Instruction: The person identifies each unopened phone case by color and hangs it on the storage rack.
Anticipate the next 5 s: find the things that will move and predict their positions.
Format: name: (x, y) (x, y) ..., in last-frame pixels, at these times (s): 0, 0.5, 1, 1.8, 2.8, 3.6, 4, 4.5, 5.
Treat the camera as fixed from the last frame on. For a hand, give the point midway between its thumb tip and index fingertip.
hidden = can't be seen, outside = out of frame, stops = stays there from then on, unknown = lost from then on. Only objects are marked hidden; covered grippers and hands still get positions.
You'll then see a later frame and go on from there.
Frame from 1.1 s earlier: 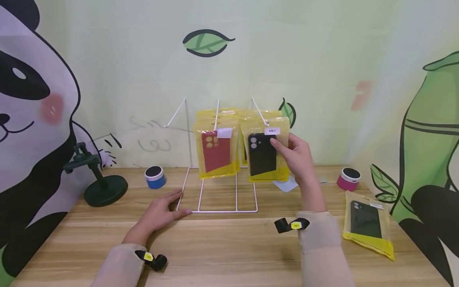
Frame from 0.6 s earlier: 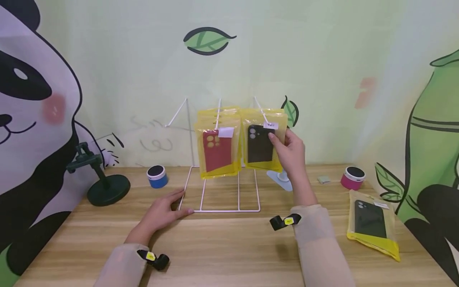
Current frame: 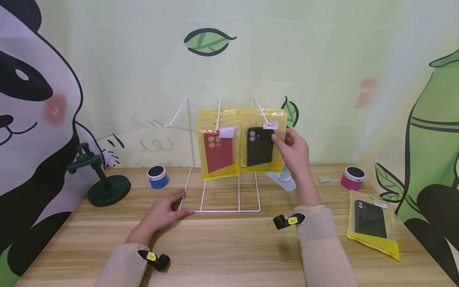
black phone case in yellow pouch: (372, 222) (372, 222) (372, 222) hidden (338, 225) (329, 223) (318, 204) (310, 180) (300, 137)
right hand: (269, 134) (277, 135) (288, 157) unknown

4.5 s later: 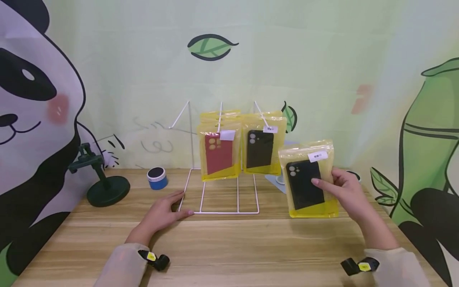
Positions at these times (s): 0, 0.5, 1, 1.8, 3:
black phone case in yellow pouch: (308, 181) (300, 139) (277, 153) (277, 157) (267, 153)
right hand: (305, 174) (298, 136) (275, 144) (275, 148) (268, 148)

